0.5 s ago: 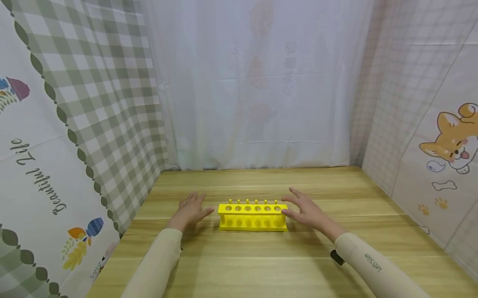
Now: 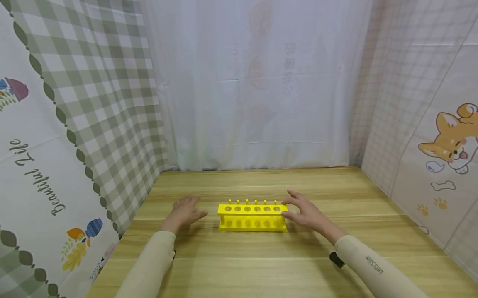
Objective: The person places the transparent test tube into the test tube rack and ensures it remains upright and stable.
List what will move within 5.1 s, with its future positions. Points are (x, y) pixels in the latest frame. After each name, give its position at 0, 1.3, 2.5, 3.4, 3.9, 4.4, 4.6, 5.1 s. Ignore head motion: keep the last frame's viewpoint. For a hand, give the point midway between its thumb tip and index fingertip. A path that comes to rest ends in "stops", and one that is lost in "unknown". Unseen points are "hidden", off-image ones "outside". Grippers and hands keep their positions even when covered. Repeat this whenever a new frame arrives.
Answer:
transparent test tube: hidden (182, 236) (185, 217) (202, 194) (208, 181) (222, 179) (228, 180) (234, 182)
left hand: (206, 205) (193, 228) (192, 215) (206, 186) (211, 175) (225, 175) (231, 175) (238, 178)

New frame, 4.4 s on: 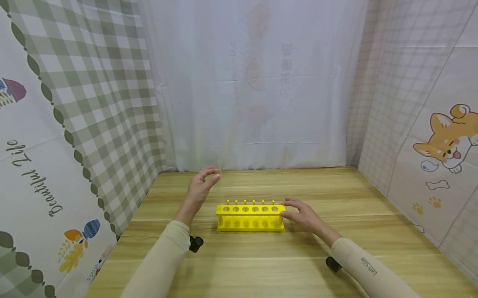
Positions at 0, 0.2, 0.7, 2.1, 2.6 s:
transparent test tube: (220, 180) (226, 180) (233, 182) (235, 196) (235, 200)
left hand: (223, 175) (229, 175) (236, 178) (241, 191) (239, 196)

